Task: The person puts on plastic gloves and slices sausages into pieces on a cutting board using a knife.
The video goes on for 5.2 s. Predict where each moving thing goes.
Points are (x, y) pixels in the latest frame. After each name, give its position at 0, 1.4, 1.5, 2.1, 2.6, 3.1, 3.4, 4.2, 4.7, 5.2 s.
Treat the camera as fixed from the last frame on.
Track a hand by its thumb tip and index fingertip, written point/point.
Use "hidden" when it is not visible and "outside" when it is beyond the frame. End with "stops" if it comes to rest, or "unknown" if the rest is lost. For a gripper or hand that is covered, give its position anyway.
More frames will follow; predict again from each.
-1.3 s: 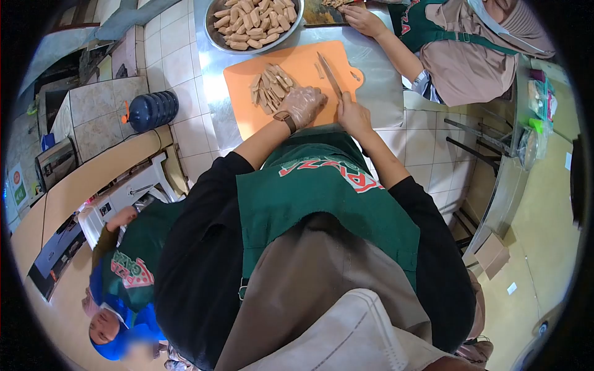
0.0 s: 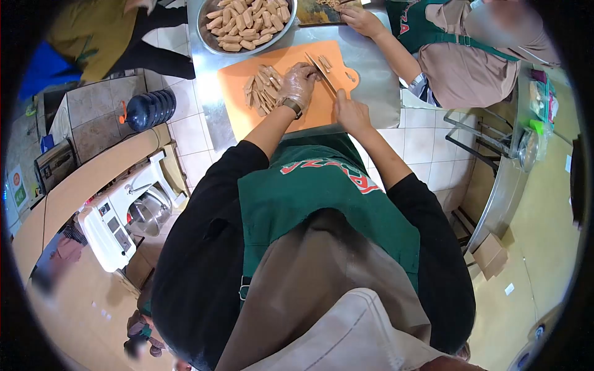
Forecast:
left hand: (315, 75)/(316, 72) (312, 72)/(311, 70) (313, 73)/(310, 70) (313, 72)/(311, 70) (283, 88)/(283, 87) (294, 83)/(294, 75) (288, 87)/(285, 83) (306, 60)/(303, 59) (309, 67)/(305, 61) (313, 73)/(311, 63)

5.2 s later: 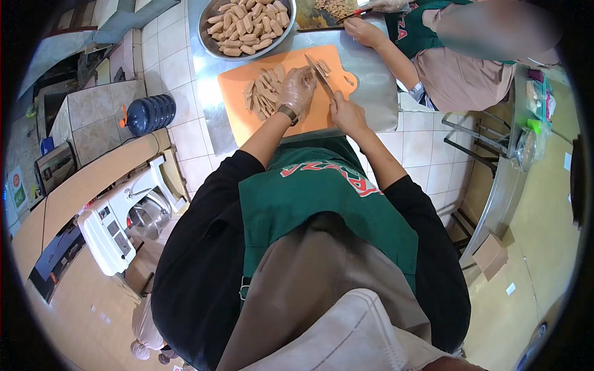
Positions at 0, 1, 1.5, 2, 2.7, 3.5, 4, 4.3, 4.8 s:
kitchen knife: (324, 83) (320, 83) (322, 88) (318, 84) (317, 85) (316, 85) (320, 95) (331, 115) (324, 98)
left hand: (313, 80)/(310, 70) (311, 77)/(311, 75) (310, 76)/(308, 74) (310, 77)/(308, 74) (308, 76)/(306, 74) (308, 77)/(307, 74) (307, 77)/(307, 74) (305, 76)/(305, 72) (294, 86)/(291, 80)
right hand: (334, 102)/(339, 100) (328, 106)/(334, 104) (330, 110)/(336, 108) (327, 109)/(333, 106) (325, 109)/(331, 106) (320, 110)/(326, 108) (326, 118)/(333, 115) (342, 133)/(347, 131) (333, 120)/(339, 118)

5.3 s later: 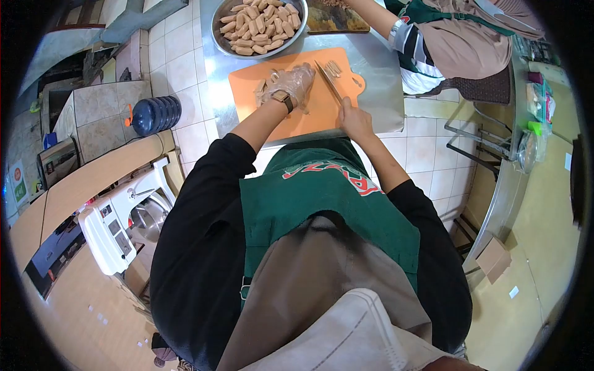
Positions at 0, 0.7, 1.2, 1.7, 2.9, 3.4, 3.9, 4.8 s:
pale sausage piece: (313, 72) (317, 74) (321, 85) (321, 83) (320, 82) (319, 82) hidden hidden
left hand: (306, 89)/(307, 77) (316, 75)/(312, 63) (319, 80)/(314, 77) (316, 79)/(313, 75) (314, 77)/(314, 76) (314, 77)/(311, 75) (300, 70)/(300, 61) (317, 79)/(314, 76)
right hand: (341, 108)/(347, 107) (340, 108)/(345, 105) (336, 111)/(341, 109) (332, 109)/(338, 106) (336, 116)/(341, 112) (333, 116)/(338, 114) (336, 114)/(342, 112) (338, 110)/(342, 108)

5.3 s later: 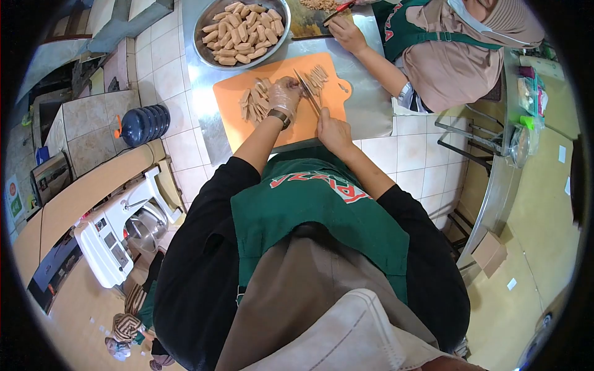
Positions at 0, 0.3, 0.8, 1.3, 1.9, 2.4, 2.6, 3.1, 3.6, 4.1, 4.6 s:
kitchen knife: (311, 96) (308, 91) (311, 98) (312, 101) (310, 99) (314, 106) (316, 108) (315, 107) (314, 107) (314, 112) (320, 117)
left hand: (301, 87)/(296, 86) (302, 87)/(299, 87) (301, 87)/(298, 85) (297, 87)/(295, 83) (294, 85)/(293, 84) (295, 84)/(291, 81) (308, 84)/(302, 78) (381, 351)/(406, 294) (332, 321)/(352, 305) (384, 321)/(406, 318) (298, 102)/(300, 95)
right hand: (321, 121)/(326, 117) (316, 115)/(322, 111) (320, 120)/(326, 117) (320, 121)/(326, 117) (317, 120)/(323, 118) (322, 129)/(328, 125) (323, 127)/(329, 124) (337, 26)/(335, 20) (323, 78)/(323, 71) (321, 134)/(326, 131) (330, 137)/(335, 135)

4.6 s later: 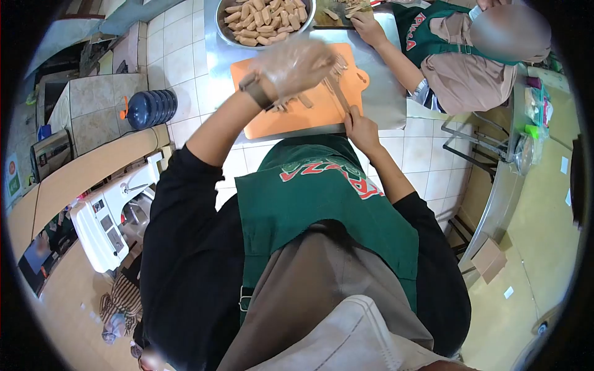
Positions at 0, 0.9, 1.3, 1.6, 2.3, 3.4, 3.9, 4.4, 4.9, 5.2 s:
kitchen knife: (339, 95) (329, 89) (325, 87) (324, 87) (323, 87) (319, 89) (320, 87) (321, 88) (329, 87) (324, 90)
left hand: (325, 65)/(327, 60) (315, 80)/(312, 76) (315, 79)/(312, 78) (314, 80)/(312, 78) (314, 82)/(311, 80) (310, 82)/(309, 80) (312, 82)/(309, 80) (311, 81)/(308, 79) (294, 66)/(292, 62) (287, 64)/(286, 64)
right hand: (348, 116)/(353, 114) (340, 111)/(344, 109) (336, 109)/(341, 107) (334, 111)/(339, 108) (334, 110)/(339, 106) (329, 112)/(334, 108) (331, 111)/(337, 107) (331, 112)/(336, 108) (339, 107)/(345, 105) (335, 110)/(341, 107)

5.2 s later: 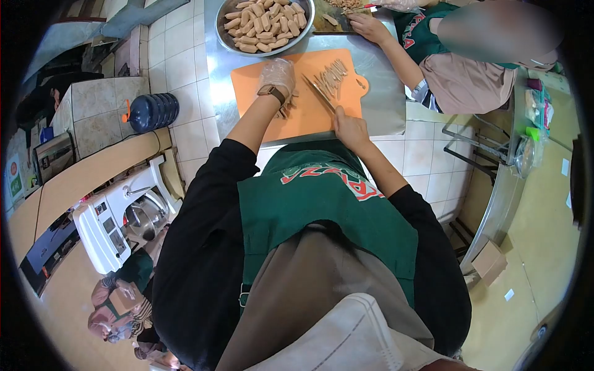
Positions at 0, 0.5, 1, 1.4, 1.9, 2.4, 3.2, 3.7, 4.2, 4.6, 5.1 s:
kitchen knife: (324, 98) (326, 93) (325, 94) (320, 87) (323, 92) (325, 98) (319, 92) (321, 98) (329, 76) (329, 95) (328, 95)
pale sausage piece: hidden hidden hidden hidden hidden hidden hidden hidden (305, 90) (320, 92) (320, 92)
left hand: (287, 72)/(286, 71) (313, 85)/(315, 83) (315, 89)/(315, 86) (313, 86)/(312, 86) (314, 87)/(311, 84) (314, 87)/(311, 86) (312, 88)/(310, 86) (296, 82)/(298, 79) (297, 91)/(296, 90) (315, 86)/(312, 87) (320, 83)/(315, 86)
right hand: (335, 119)/(340, 115) (336, 114)/(342, 112) (334, 115)/(340, 114) (328, 109)/(333, 106) (333, 115)/(339, 112) (337, 120)/(341, 116) (329, 115)/(334, 112) (335, 118)/(340, 116) (340, 96)/(345, 93) (337, 116)/(342, 114) (335, 116)/(341, 114)

